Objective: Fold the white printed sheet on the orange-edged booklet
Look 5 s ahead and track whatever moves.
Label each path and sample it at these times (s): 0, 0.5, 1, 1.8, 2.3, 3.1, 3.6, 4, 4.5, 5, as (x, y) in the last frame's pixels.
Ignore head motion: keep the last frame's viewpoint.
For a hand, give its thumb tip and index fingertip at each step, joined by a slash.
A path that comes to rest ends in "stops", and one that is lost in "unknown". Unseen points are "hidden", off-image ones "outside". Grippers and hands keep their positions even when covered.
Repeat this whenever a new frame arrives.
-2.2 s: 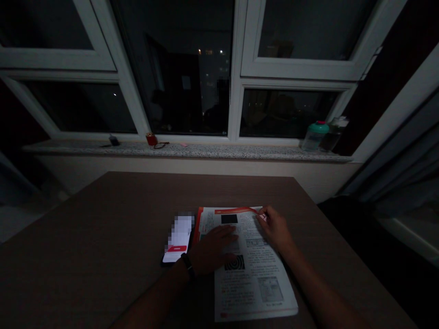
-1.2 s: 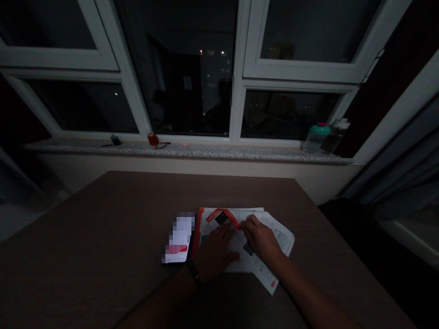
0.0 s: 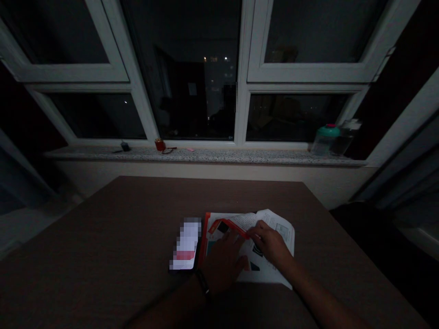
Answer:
left hand: (244, 258)/(249, 238) (241, 257)/(250, 243) (244, 260)/(247, 239) (247, 265)/(246, 243) (248, 264)/(247, 243) (240, 258)/(241, 239) (235, 252)/(240, 236) (234, 251)/(241, 240) (234, 254)/(240, 238) (235, 254)/(240, 239)
right hand: (253, 233)/(247, 235) (253, 235)/(246, 236) (255, 237)/(249, 241) (264, 232)/(258, 229) (249, 241)/(244, 235) (250, 244)/(247, 245) (254, 248)/(250, 251) (251, 247)/(245, 246) (253, 248)/(242, 244) (267, 235)/(265, 230)

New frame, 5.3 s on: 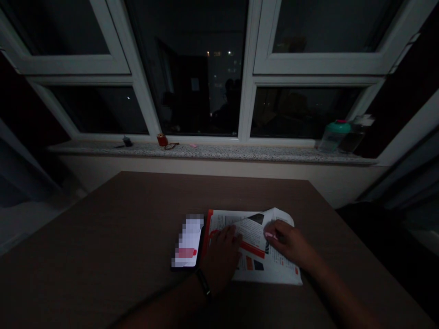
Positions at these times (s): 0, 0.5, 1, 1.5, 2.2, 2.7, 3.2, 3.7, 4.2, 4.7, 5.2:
small pink clip: (269, 235) (254, 229) (243, 224) (239, 219) stops
left hand: (237, 253)/(243, 237) (240, 255)/(246, 241) (244, 259)/(247, 243) (245, 260)/(247, 244) (247, 260)/(248, 247) (245, 260)/(245, 248) (244, 258)/(246, 241) (244, 260)/(245, 247) (243, 260)/(242, 240) (240, 256)/(240, 239) (232, 254)/(240, 241)
right hand: (269, 235)/(269, 237) (256, 230)/(252, 229) (252, 226)/(244, 225) (252, 225)/(247, 225) (256, 245)/(259, 248) (254, 248)/(256, 247) (255, 252)/(250, 244) (255, 253)/(249, 248) (259, 252)/(253, 252) stops

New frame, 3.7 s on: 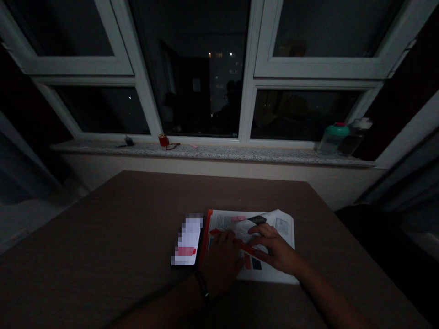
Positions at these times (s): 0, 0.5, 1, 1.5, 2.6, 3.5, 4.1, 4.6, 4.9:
left hand: (243, 258)/(244, 246) (241, 259)/(241, 239) (239, 255)/(239, 239) (231, 253)/(239, 240) (232, 254)/(239, 241) (232, 255)/(238, 241) (232, 254)/(238, 241) (232, 256)/(234, 239) (232, 259)/(232, 242)
right hand: (254, 252)/(248, 248) (258, 251)/(252, 251) (260, 252)/(253, 252) (259, 252)/(252, 252) (263, 261)/(256, 256) (262, 257)/(256, 256) stops

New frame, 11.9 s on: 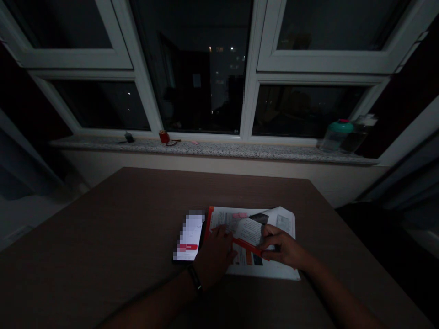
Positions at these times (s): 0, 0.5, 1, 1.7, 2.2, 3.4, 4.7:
left hand: (233, 252)/(234, 236) (232, 252)/(235, 236) (233, 252)/(235, 236) (233, 252)/(235, 235) (234, 254)/(235, 236) (243, 260)/(236, 234) (252, 264)/(237, 234)

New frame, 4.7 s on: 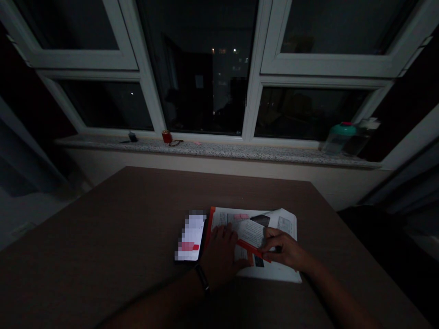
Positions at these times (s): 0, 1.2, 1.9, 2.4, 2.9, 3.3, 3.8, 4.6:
small pink clip: (242, 217) (242, 217) (242, 217) (242, 217) (243, 219) (244, 218) (250, 220) (253, 220)
left hand: (253, 265)/(238, 235) (247, 250)/(243, 234) (241, 240)/(244, 233) (243, 239)/(245, 228) (243, 241)/(248, 230) stops
right hand: (263, 258)/(260, 254) (261, 255)/(259, 254) (256, 240)/(246, 230) (257, 242)/(244, 224) (253, 240)/(244, 224) (254, 231)/(243, 216) (254, 228)/(247, 219) (257, 225)/(251, 219)

